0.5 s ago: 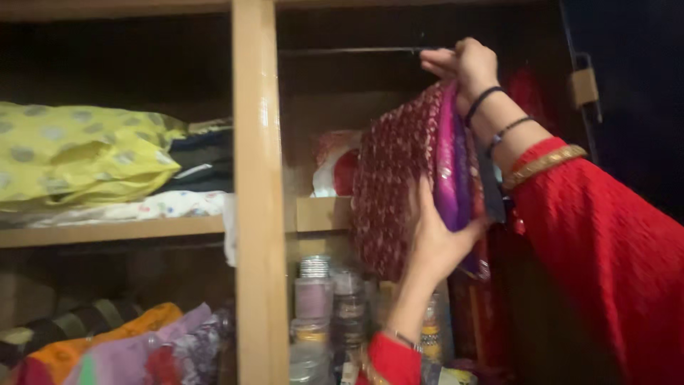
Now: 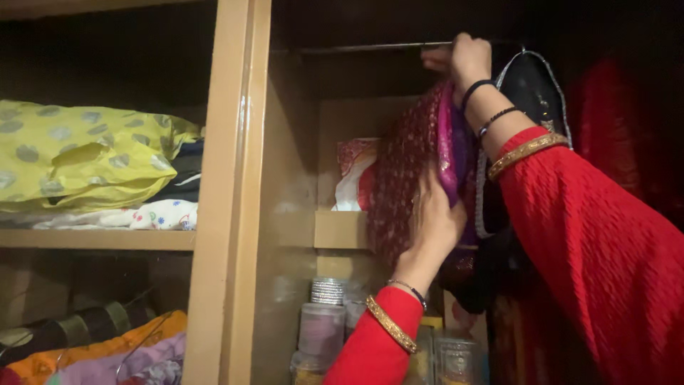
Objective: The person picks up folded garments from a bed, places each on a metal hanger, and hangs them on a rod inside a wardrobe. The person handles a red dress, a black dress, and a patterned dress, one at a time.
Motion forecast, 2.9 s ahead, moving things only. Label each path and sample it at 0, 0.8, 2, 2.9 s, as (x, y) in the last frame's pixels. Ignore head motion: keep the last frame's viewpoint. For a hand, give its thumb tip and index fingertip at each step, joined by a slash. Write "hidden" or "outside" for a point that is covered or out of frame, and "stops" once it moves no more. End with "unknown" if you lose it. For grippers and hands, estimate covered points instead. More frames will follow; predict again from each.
maroon patterned and purple dress on a metal hanger: (419, 176) (416, 178) (437, 200) hidden
left hand: (458, 203)/(428, 160) (397, 194)/(386, 181) (406, 283)/(413, 267) outside
right hand: (461, 38)/(436, 50) (440, 51)/(414, 78) (446, 307)/(429, 303) unknown

